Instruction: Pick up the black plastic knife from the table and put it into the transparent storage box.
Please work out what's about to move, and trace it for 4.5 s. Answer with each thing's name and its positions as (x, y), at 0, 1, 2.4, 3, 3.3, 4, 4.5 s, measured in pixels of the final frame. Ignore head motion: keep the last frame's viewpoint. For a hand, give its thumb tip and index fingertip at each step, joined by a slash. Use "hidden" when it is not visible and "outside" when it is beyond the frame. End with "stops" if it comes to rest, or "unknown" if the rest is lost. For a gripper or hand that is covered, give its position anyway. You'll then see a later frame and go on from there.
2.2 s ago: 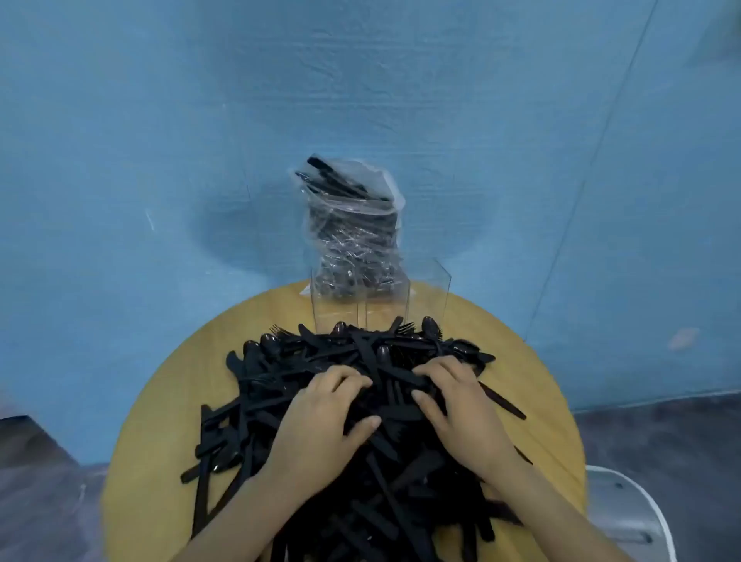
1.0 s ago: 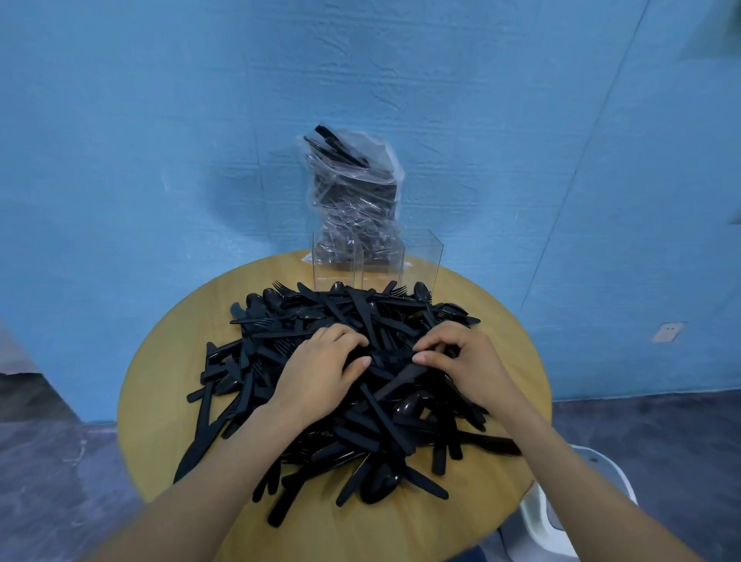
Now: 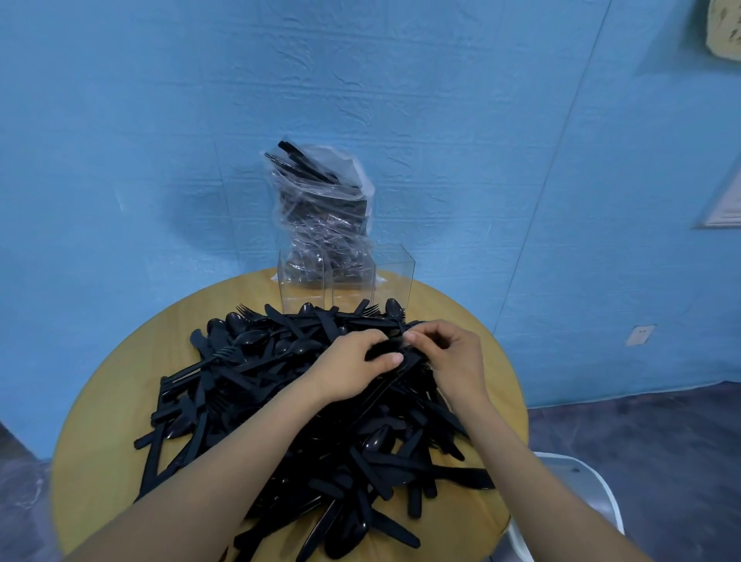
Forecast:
bunch of black plastic knives: (388, 380) (399, 328) (379, 319) (346, 300) (333, 313) (324, 330) (336, 368)
black plastic knife: hidden hidden (474, 342) (385, 325) (359, 309) (333, 324) hidden
left hand: (401, 357)/(395, 355) (413, 281)/(436, 293) (379, 310)/(404, 316) (351, 292)/(363, 303) (337, 308)/(357, 314) (325, 322)/(349, 326) (344, 333)/(374, 344)
right hand: (404, 333)/(405, 334) (422, 268)/(434, 261) (490, 351)/(497, 350) (382, 333)/(382, 322) (356, 305)/(371, 283) (349, 293)/(362, 259) (358, 315)/(353, 310)

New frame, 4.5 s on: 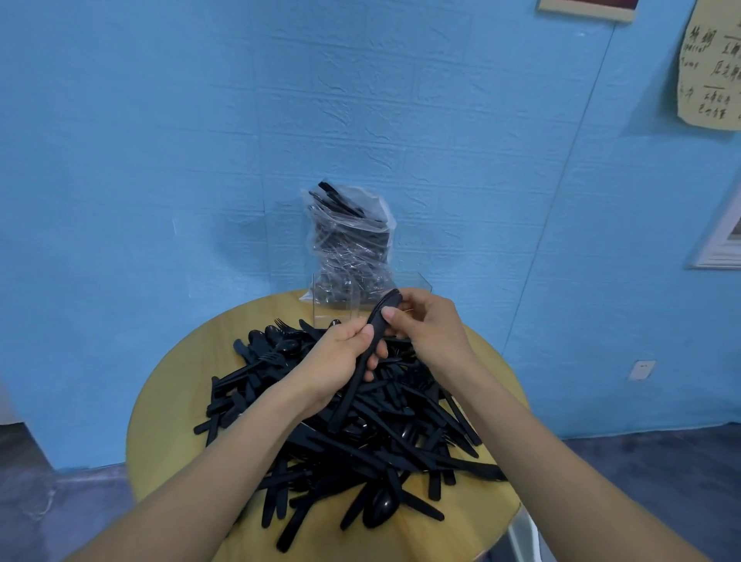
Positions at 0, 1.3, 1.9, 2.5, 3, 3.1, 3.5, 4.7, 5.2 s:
bunch of black plastic knives: (365, 353) (298, 360) (301, 353) (342, 319) (380, 361) (381, 361) (360, 331) (389, 336) (404, 343)
black plastic knife: hidden (363, 377) (376, 355) (426, 315) (433, 304) (431, 305) (392, 336) (392, 342) hidden
left hand: (372, 325)/(397, 334) (300, 354)/(318, 346) (304, 348)/(322, 341) (343, 316)/(356, 313) (386, 340)/(407, 336) (387, 340)/(406, 336) (363, 326)/(376, 325) (384, 325)/(400, 313) (411, 341)/(414, 350)
right hand: (384, 310)/(380, 305) (371, 381)/(364, 362) (377, 363)/(374, 362) (400, 314)/(403, 325) (393, 300)/(412, 299) (396, 293)/(407, 300) (393, 318)/(387, 320) (390, 317)/(399, 306) (413, 312)/(414, 282)

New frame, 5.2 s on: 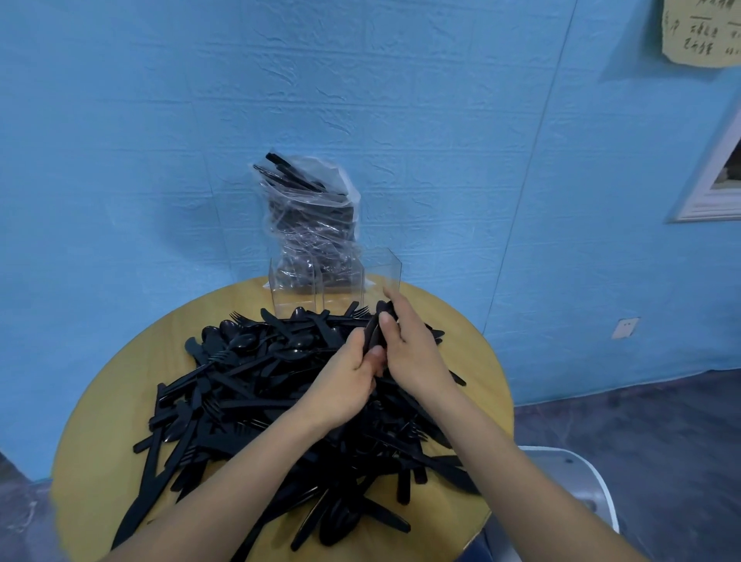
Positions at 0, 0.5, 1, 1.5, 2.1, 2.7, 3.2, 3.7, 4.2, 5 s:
bunch of black plastic knives: (374, 345) (407, 347) (384, 333) (375, 334) (365, 334) (363, 336) (345, 322) (323, 301) (342, 297) (343, 288)
black plastic knife: hidden hidden hidden hidden hidden hidden (393, 344) (376, 288) (355, 307) hidden
left hand: (382, 343)/(384, 354) (415, 349)/(418, 352) (377, 336)/(389, 333) (371, 336)/(377, 323) (363, 335)/(369, 326) (360, 336)/(368, 326) (346, 324)/(353, 319) (323, 305)/(333, 295) (344, 297)/(354, 283) (350, 302)/(363, 287)
right hand: (382, 311)/(382, 277) (414, 321)/(411, 305) (443, 327)/(442, 316) (439, 358)/(440, 358) (418, 351)/(415, 338) (390, 360)/(401, 355) (378, 338)/(384, 336) (374, 267)/(382, 276) (352, 285)/(359, 281) (346, 275)/(351, 264)

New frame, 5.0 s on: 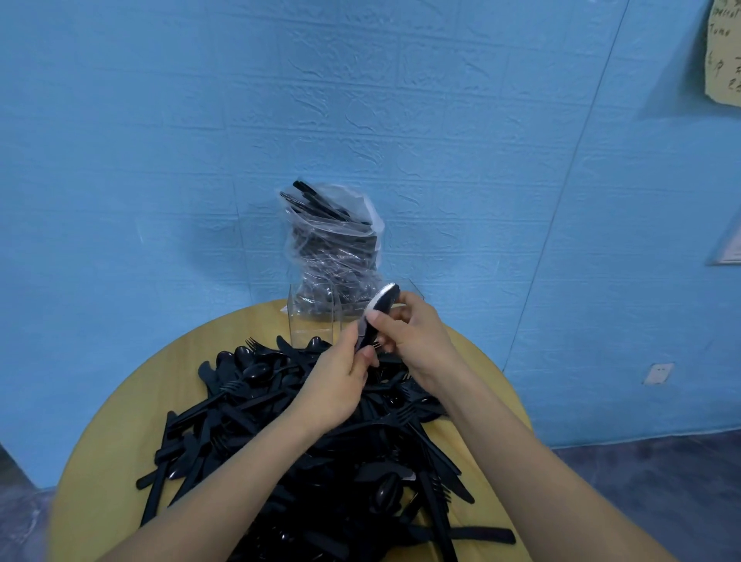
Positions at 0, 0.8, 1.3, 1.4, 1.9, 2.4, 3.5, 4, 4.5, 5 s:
bunch of black plastic knives: (366, 333) (353, 272) (316, 309) stops
bunch of black plastic knives: hidden hidden hidden hidden hidden (300, 368) (343, 323) (316, 311) (335, 341) (330, 361)
black plastic knife: hidden hidden hidden hidden (347, 391) (349, 393) (380, 348) (383, 335) (394, 359) (394, 362)
left hand: (371, 341)/(385, 327) (296, 303)/(296, 291) (297, 318)/(298, 297) (300, 320)/(299, 296) (331, 384)/(327, 366) (296, 398)/(320, 398) (349, 325)/(346, 338) (312, 303)/(324, 299) (306, 314)/(266, 285) (333, 347)/(348, 352)
right hand: (368, 313)/(374, 301) (376, 247)/(377, 249) (334, 267)/(329, 287) (340, 268)/(334, 279) (373, 374)/(373, 368) (342, 381)/(358, 377) (370, 338)/(374, 352) (377, 315)/(372, 336) (385, 339)/(381, 353) (391, 333)/(377, 352)

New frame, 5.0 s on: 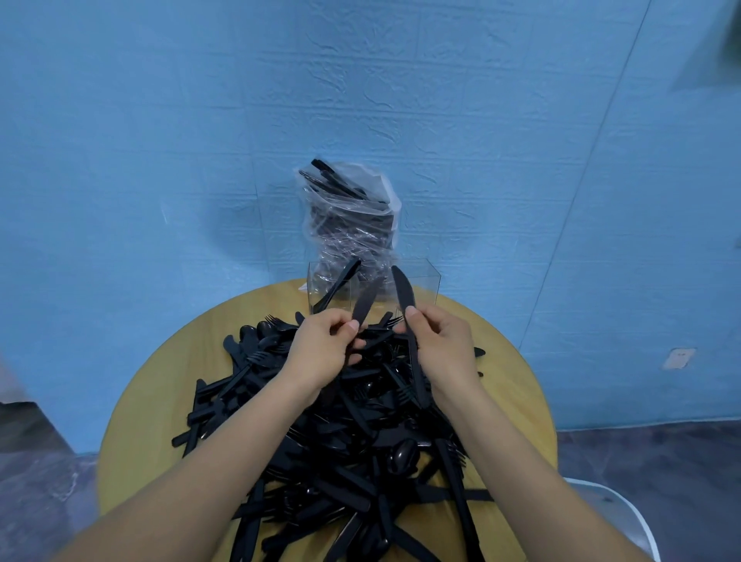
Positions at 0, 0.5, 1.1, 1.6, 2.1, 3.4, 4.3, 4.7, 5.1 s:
bunch of black plastic knives: (350, 333) (364, 346) (367, 375) (314, 403) (336, 456) (346, 378) (361, 396) (363, 396) (364, 409)
black plastic knife: (412, 334) (385, 339) hidden hidden hidden hidden hidden hidden hidden
black plastic knife: (461, 504) (461, 504) (461, 504) (461, 504) (465, 497) (363, 382) (369, 375) hidden hidden
left hand: (353, 320)/(368, 325) (366, 330)/(382, 318) (368, 359)/(390, 345) (314, 402)/(333, 382) (335, 450)/(357, 438) (347, 370)/(366, 362) (364, 365)/(388, 367) (364, 367)/(387, 362) (371, 378)/(391, 370)
right hand: (410, 307)/(395, 325) (383, 327)/(371, 333) (384, 325)/(380, 327) (375, 407)/(373, 391) (439, 510)/(456, 459) (374, 403)/(384, 411) (384, 419)/(369, 399) (382, 425)/(370, 416) (400, 369)/(395, 370)

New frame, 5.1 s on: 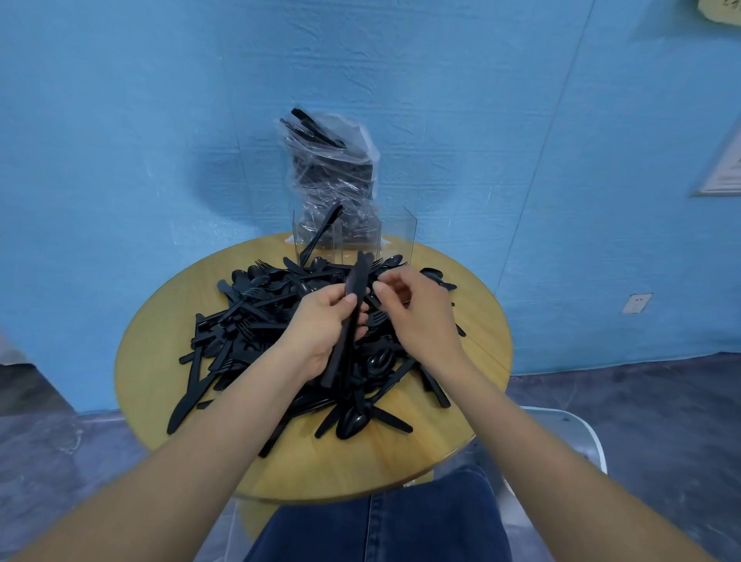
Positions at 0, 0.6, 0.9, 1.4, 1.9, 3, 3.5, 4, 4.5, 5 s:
bunch of black plastic knives: (347, 319) (377, 299) (393, 308) (353, 316) (348, 309) (250, 312) (229, 326) (239, 325) (248, 308) (284, 265)
pair of black plastic knives: hidden hidden hidden hidden hidden (307, 365) (301, 363) (324, 358) (331, 299) (365, 257)
left hand: (352, 295)/(370, 289) (379, 293)/(401, 289) (390, 306)/(412, 298) (354, 315)/(375, 305) (345, 306)/(361, 292) (247, 307)/(265, 290) (223, 322)/(244, 309) (236, 321)/(252, 304) (247, 308)/(260, 289) (281, 263)/(295, 248)
right hand: (377, 281)/(373, 284) (378, 273)/(392, 293) (390, 280)/(408, 273) (416, 338)/(430, 330) (424, 319)/(427, 323) (360, 314)/(362, 301) (298, 364)/(307, 328) (309, 354)/(314, 329) (331, 299)/(334, 301) (348, 249)/(354, 266)

